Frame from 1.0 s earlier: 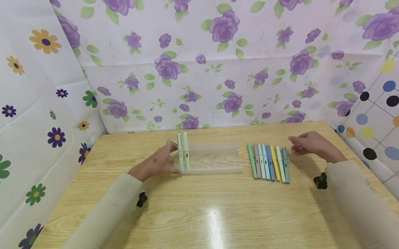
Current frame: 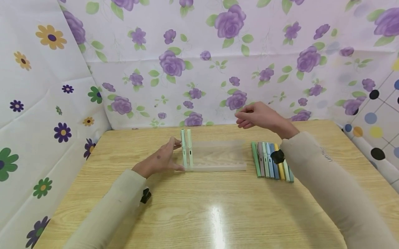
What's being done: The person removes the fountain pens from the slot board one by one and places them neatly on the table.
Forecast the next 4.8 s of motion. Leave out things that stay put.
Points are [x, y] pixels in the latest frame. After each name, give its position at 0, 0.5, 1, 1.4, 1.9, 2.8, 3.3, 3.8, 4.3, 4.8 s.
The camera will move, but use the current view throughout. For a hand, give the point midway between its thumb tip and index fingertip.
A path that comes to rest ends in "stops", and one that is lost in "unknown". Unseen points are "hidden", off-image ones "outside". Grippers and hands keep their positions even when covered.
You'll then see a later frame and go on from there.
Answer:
pale cream-yellow fountain pen: [190, 148] [190, 148] [190, 148] [190, 148] [190, 147] [208, 140] [225, 136] [245, 136] [267, 139] [283, 149]
right hand: [233, 116] [210, 126] [195, 132] [189, 135] [188, 134] [204, 123] [222, 120] [240, 120] [263, 122] [278, 131]

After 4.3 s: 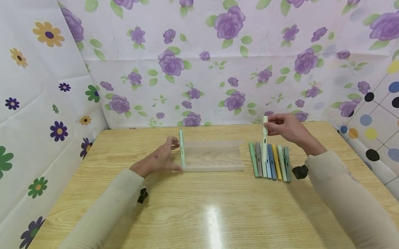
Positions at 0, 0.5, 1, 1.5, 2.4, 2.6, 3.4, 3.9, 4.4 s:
pale cream-yellow fountain pen: [265, 139] [281, 149] [293, 157] [293, 165] [294, 165] [295, 166] [294, 165] [296, 167] [296, 167]
right hand: [261, 123] [276, 132] [287, 142] [287, 151] [288, 150] [288, 154] [291, 149] [274, 132] [254, 122]

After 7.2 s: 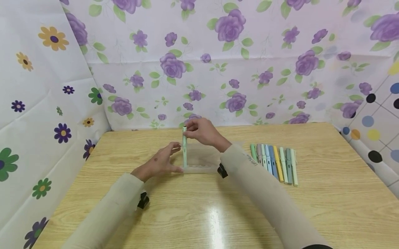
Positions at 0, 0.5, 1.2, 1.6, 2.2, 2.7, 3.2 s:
pale mint-green fountain pen: [185, 147] [200, 146] [231, 145] [252, 144] [279, 148] [300, 156] [302, 166]
right hand: [182, 130] [195, 127] [228, 125] [248, 124] [273, 127] [293, 135] [296, 147]

